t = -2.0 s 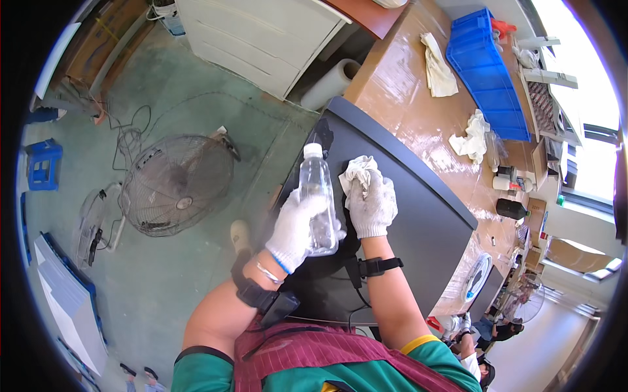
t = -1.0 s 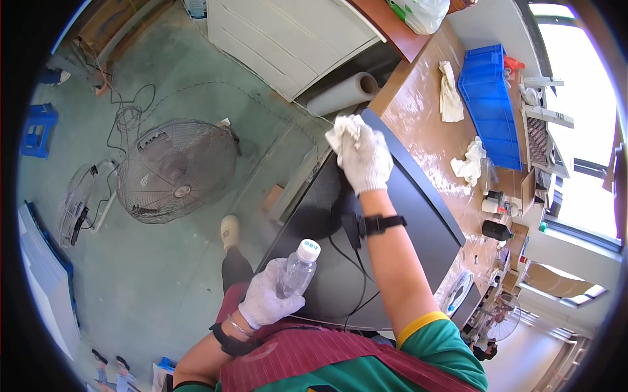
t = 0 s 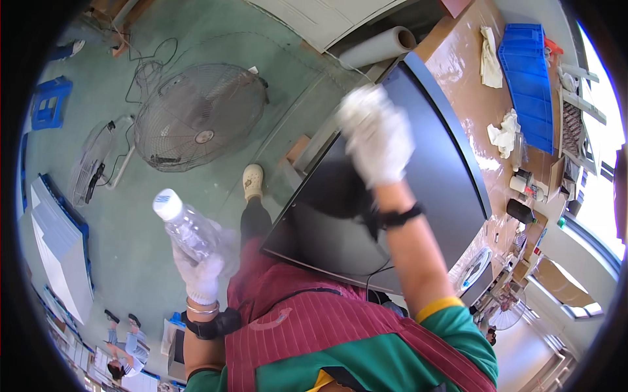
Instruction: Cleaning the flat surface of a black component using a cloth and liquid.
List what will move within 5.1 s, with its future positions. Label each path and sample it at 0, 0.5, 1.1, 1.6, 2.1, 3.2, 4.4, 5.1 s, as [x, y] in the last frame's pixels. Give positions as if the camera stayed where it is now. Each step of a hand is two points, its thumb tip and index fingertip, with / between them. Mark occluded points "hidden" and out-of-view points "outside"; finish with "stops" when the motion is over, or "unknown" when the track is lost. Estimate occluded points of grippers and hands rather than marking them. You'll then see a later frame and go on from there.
clear plastic bottle with white cap: [189, 228] [176, 224] [197, 256] [226, 291] [226, 295] [230, 287] [235, 289] [313, 254]
crumpled white cloth: [359, 108] [340, 143] [291, 244] [292, 241] [260, 231] [298, 249] [335, 212] [335, 264]
left hand: [220, 255]/[192, 213] [204, 255]/[175, 207] [221, 277]/[196, 237] [245, 305]/[221, 273] [245, 306]/[222, 277] [248, 299]/[228, 272] [247, 304]/[229, 262] [314, 281]/[320, 221]
right hand: [361, 119]/[366, 119] [338, 161]/[334, 150] [301, 258]/[298, 252] [299, 255]/[296, 249] [272, 239]/[267, 237] [306, 263]/[301, 254] [341, 222]/[343, 225] [335, 275]/[341, 267]

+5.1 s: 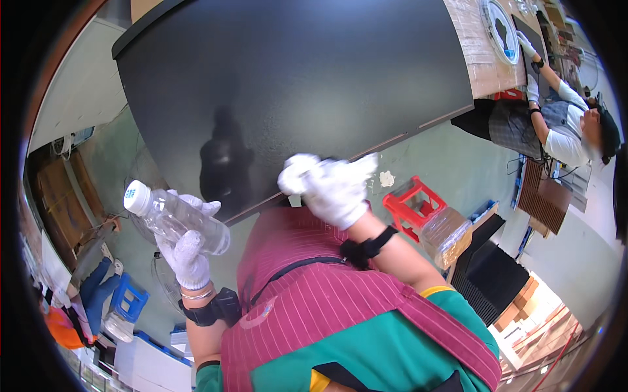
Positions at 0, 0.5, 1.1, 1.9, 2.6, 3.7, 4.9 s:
clear plastic bottle with white cap: [179, 219] [169, 201] [208, 148] [406, 20] outside outside outside
crumpled white cloth: [301, 174] [412, 113] [455, 86] [456, 74] [453, 40] [461, 82] [470, 122]
left hand: [195, 238]/[172, 190] [174, 214]/[160, 166] [195, 178]/[174, 130] [366, 55]/[314, 26] [333, 11]/outside outside outside
right hand: [315, 183]/[312, 171] [408, 119]/[407, 118] [452, 89]/[450, 87] [456, 80]/[463, 76] [451, 45]/[452, 38] [461, 82]/[464, 81] [469, 127]/[463, 121]

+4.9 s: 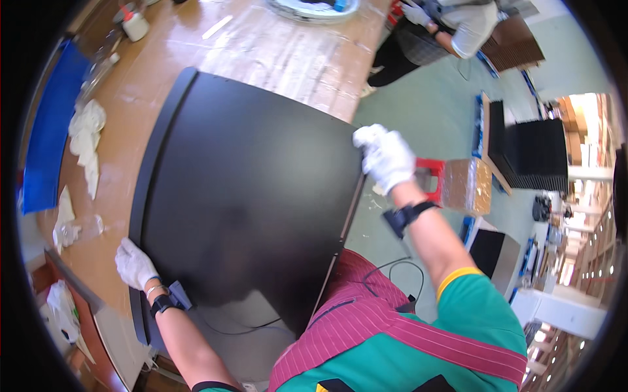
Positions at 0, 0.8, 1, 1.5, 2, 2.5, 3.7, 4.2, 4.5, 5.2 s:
crumpled white cloth: [368, 137] [180, 72] [152, 206] [226, 80] [203, 326] [146, 233] [142, 274] [141, 272] [145, 339] [141, 335]
large black panel: [245, 206] [258, 210] [253, 202] [260, 225] [253, 208] [252, 220] [252, 218] [251, 213] [255, 208] [249, 206]
left hand: [124, 238]/[124, 247] [132, 242]/[136, 248] [136, 246]/[138, 250] [234, 365]/[237, 365] [233, 360]/[237, 355] [240, 361]/[245, 357] [240, 361]/[247, 358] [240, 359]/[249, 358] [240, 357]/[248, 355] [241, 355]/[247, 353]
right hand: [372, 144]/[362, 144] [182, 76]/[181, 74] [143, 228]/[141, 223] [226, 86]/[224, 83] [207, 341]/[208, 336] [156, 236]/[151, 230] [147, 271]/[148, 272] [148, 267]/[147, 275] [154, 342]/[153, 340] [143, 334]/[142, 334]

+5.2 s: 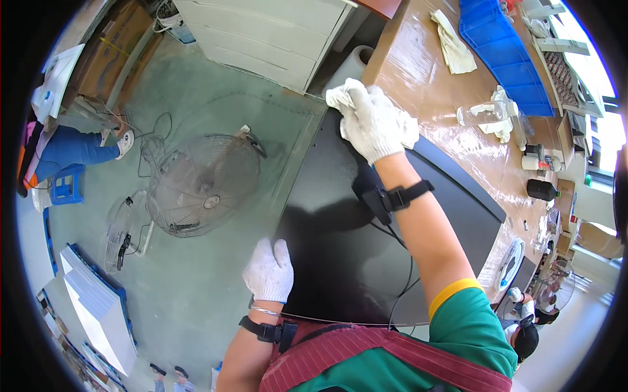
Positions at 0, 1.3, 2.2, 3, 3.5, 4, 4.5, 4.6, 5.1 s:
crumpled white cloth: [347, 98] [469, 169] [501, 216] [434, 312] [452, 310] [448, 302] [431, 306] [421, 309] [348, 305]
large black panel: [383, 225] [390, 224] [361, 226] [378, 211] [373, 202] [367, 198] [369, 197] [370, 197] [380, 226]
left hand: [278, 243]/[268, 242] [263, 237]/[251, 238] [223, 227]/[205, 222] [227, 197]/[214, 188] [221, 184]/[207, 175] [214, 184]/[200, 175] [214, 185]/[201, 171] [211, 185]/[200, 171] [252, 202]/[236, 189]
right hand: [349, 104]/[348, 100] [464, 173]/[460, 165] [499, 216]/[498, 217] [433, 312]/[434, 308] [450, 313]/[449, 310] [441, 308]/[441, 302] [436, 305]/[432, 301] [420, 309]/[415, 306] [327, 310]/[324, 304]

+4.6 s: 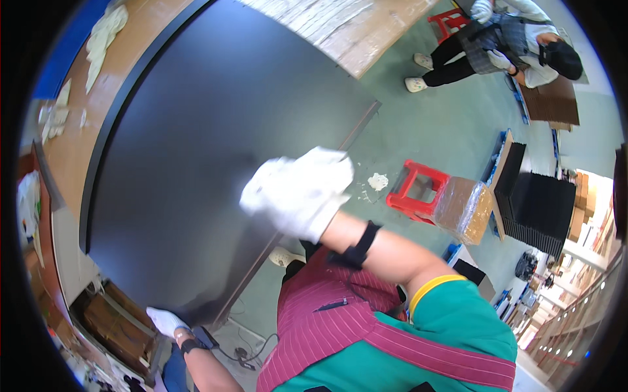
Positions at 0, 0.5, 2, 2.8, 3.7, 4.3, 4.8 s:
crumpled white cloth: [285, 174] [228, 275] hidden hidden hidden hidden hidden
large black panel: [211, 147] [203, 173] outside hidden hidden [66, 132] hidden
left hand: [149, 311]/[148, 311] [149, 300]/[152, 298] outside unknown
right hand: [274, 183]/[271, 187] [220, 300]/[215, 297] unknown

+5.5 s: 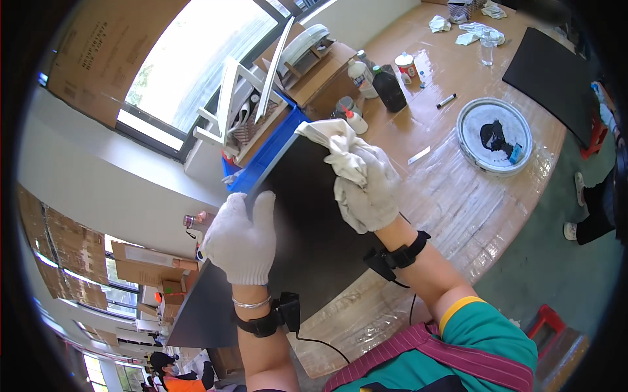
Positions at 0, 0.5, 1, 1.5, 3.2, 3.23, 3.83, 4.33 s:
crumpled white cloth: [336, 147] [301, 136] [343, 165] [403, 213] [402, 214] [404, 214] [416, 209] [458, 261]
large black panel: [289, 245] [290, 246] [299, 226] [297, 234] [296, 239] [295, 238] [280, 252] [334, 279]
left hand: [266, 191]/[246, 203] [260, 188]/[241, 200] [255, 189]/[242, 202] [213, 197]/[204, 203] [246, 207]/[231, 198] [242, 217]/[225, 206] [199, 326]/[201, 318] [246, 328]/[255, 327]
right hand: [341, 174]/[347, 143] [313, 140]/[313, 117] [344, 174]/[346, 157] [395, 222]/[397, 212] [392, 199]/[396, 192] [395, 198]/[397, 192] [411, 186]/[411, 190] [456, 236]/[457, 238]

